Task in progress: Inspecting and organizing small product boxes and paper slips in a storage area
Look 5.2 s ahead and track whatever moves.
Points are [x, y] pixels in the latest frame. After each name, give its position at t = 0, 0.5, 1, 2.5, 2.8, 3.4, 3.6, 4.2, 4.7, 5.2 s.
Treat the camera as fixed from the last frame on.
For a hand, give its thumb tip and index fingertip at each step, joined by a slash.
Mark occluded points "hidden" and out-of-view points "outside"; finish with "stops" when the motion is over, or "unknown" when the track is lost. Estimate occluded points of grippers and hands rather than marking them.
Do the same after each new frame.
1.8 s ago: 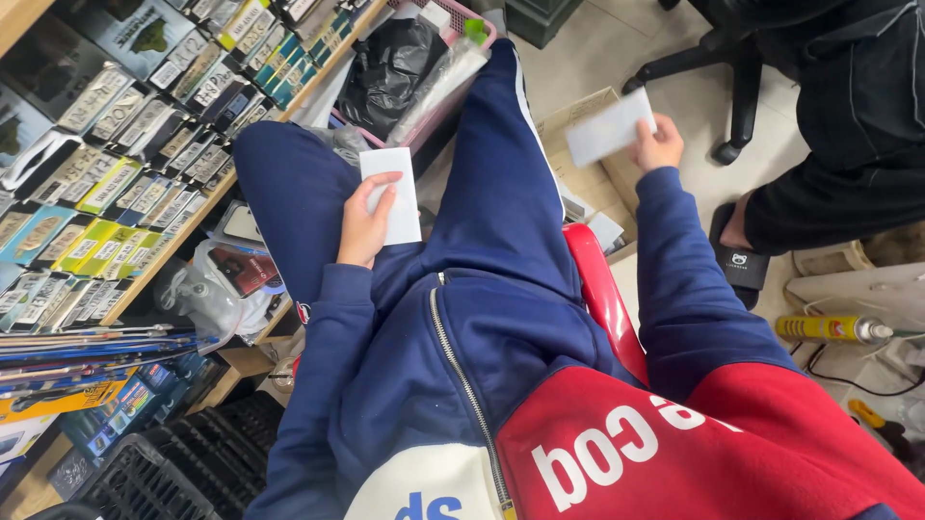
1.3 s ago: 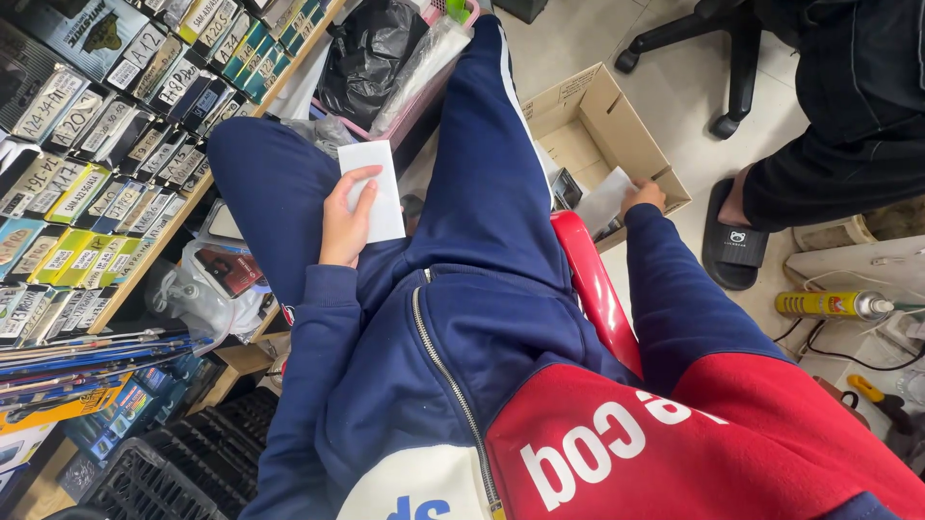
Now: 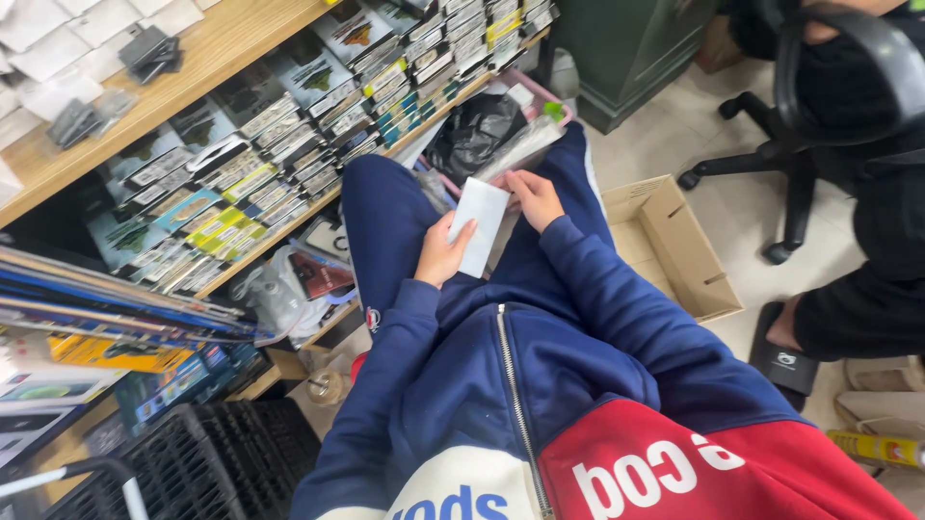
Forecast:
left hand: [478, 219]/[473, 219] [479, 222]/[476, 227] [485, 222]/[480, 229] [471, 216]/[476, 220] [464, 216]/[469, 219] [470, 213]/[473, 214] [472, 214]/[475, 214] [458, 215]/[460, 212] stops
right hand: [506, 174]/[497, 182] [500, 174]/[490, 187] [490, 196]/[490, 199] [490, 186]/[479, 164] [478, 203]/[460, 195] [482, 189]/[467, 180] [504, 176]/[506, 149] [495, 182]/[495, 153] [505, 174]/[507, 149] [492, 182]/[481, 163]

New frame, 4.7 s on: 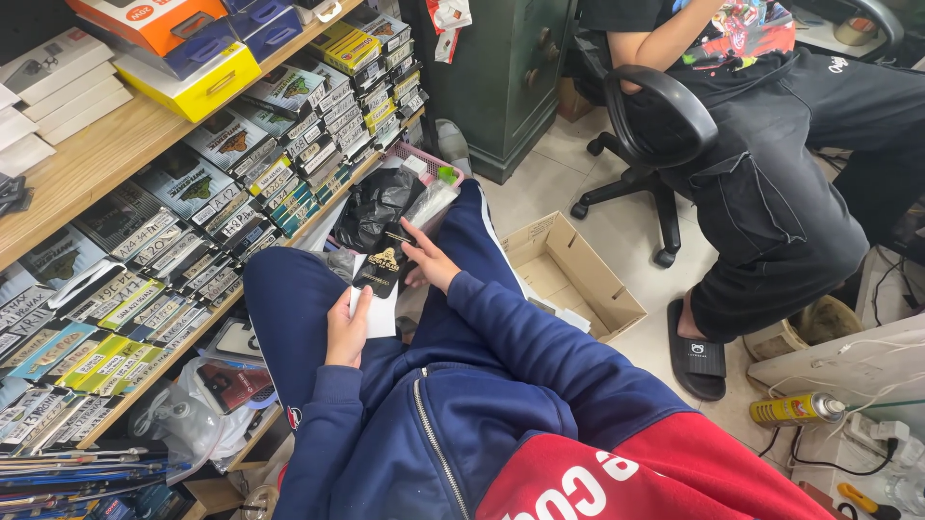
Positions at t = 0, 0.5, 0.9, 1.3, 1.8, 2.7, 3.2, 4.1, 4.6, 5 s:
black screen protector with gold logo: [384, 260] [380, 259] [373, 257] [379, 257] [365, 253] [390, 262] [392, 258] [386, 262] [366, 251] [381, 257]
right hand: [402, 244]/[400, 221] [389, 254]/[377, 239] [382, 275]/[366, 267] [400, 245]/[397, 223] [380, 281]/[365, 283] [394, 249]/[389, 226] [377, 293]/[360, 285] [396, 249]/[393, 225] [376, 295]/[360, 296] [397, 246]/[394, 224]

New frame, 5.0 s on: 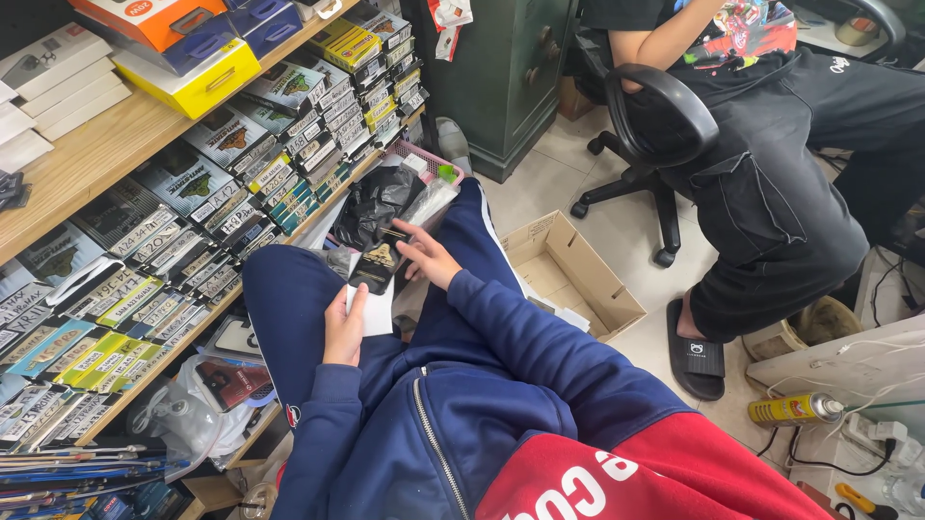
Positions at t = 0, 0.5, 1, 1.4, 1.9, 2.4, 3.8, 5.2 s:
white paper sleeve: [374, 303] [379, 305] [381, 309] [379, 306] [375, 304] [366, 300] [380, 307] [387, 319]
right hand: [398, 244]/[395, 223] [378, 278]/[361, 273] [374, 290]/[359, 278] [398, 247]/[399, 218] [389, 255]/[380, 235] [382, 278]/[364, 267] [394, 250]/[387, 228] [395, 251]/[399, 259]

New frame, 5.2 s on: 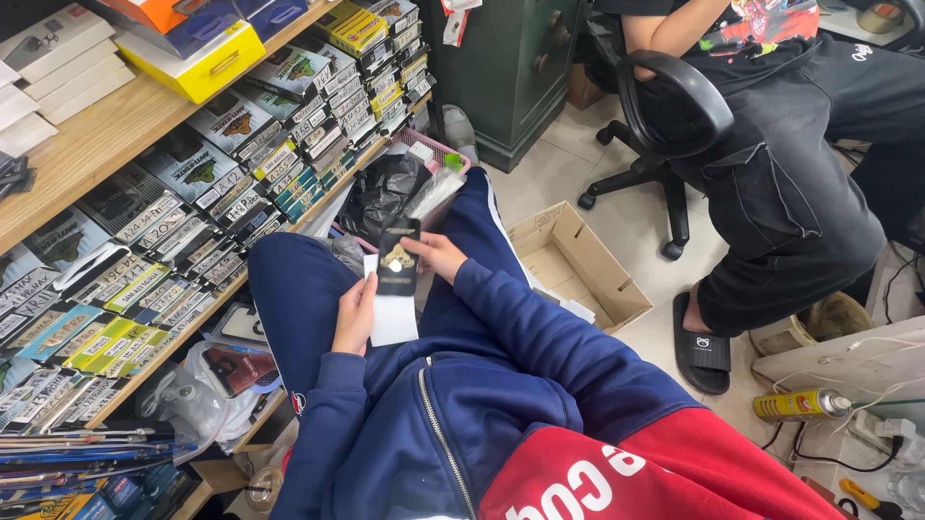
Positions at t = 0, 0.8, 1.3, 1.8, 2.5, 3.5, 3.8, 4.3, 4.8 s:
white paper sleeve: [392, 309] [389, 299] [390, 300] [387, 300] [400, 273] [575, 315] [575, 319] [563, 333] [559, 335]
black screen protector with gold logo: [397, 257] [403, 232] [400, 240] [390, 246] [400, 273] hidden hidden hidden hidden
right hand: [400, 240]/[404, 249] [411, 224]/[410, 234] [404, 240]/[404, 230] [398, 256]/[391, 231] [406, 242]/[402, 226] [590, 296]/[592, 289] [599, 307]/[599, 300] [577, 324]/[585, 306] [566, 333]/[585, 315]

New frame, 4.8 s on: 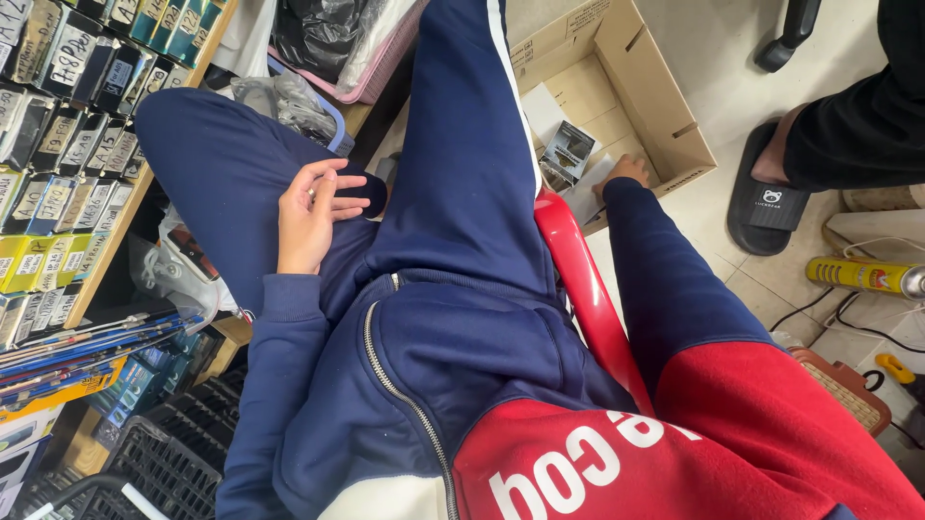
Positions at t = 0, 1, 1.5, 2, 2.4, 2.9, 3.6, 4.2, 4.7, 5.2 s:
white paper sleeve: [588, 189] [608, 172] [562, 69] [318, 189] [296, 193] [292, 191] [284, 186] [215, 210] [214, 208] [241, 187]
silver printed screen protector box: [567, 153] [567, 153] [567, 153] [567, 153] [567, 143] [578, 100] [267, 208] [303, 190] [270, 225] [260, 208]
left hand: [329, 173]/[345, 163] [332, 174]/[348, 164] [313, 161]/[363, 153] [313, 174]/[359, 168] [275, 165]/[324, 164] [274, 163]/[319, 162] [283, 150]/[305, 145] [183, 198]/[212, 170] [182, 192]/[213, 169] [206, 184]/[217, 144]
right hand: [597, 188]/[626, 162] [632, 159]/[636, 145] [617, 37]/[623, 4] [532, 39]/[539, 52] [553, 191]/[550, 181] [596, 109]/[592, 98] [298, 231]/[253, 212] [333, 221]/[302, 142] [313, 256]/[271, 172] [297, 233]/[279, 144]

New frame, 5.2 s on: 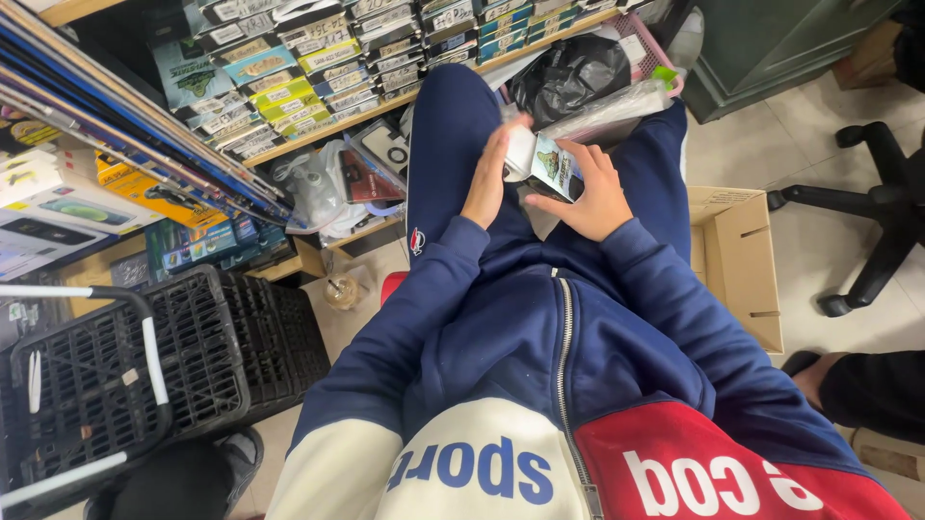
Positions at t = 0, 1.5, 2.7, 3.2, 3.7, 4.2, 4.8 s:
silver printed screen protector box: [555, 168] [581, 169] [599, 150] [744, 197] [706, 318] [700, 319] hidden
left hand: [505, 135]/[525, 117] [531, 157]/[543, 151] [538, 157]/[549, 150] [531, 150]/[556, 153] [538, 151]/[559, 160] [536, 153]/[558, 162] [518, 155]/[534, 153]
right hand: [527, 202]/[559, 142] [533, 200]/[571, 127] [567, 195]/[599, 113] [710, 220]/[767, 170] [659, 313]/[661, 295] [652, 300]/[657, 294] [653, 281]/[658, 260]

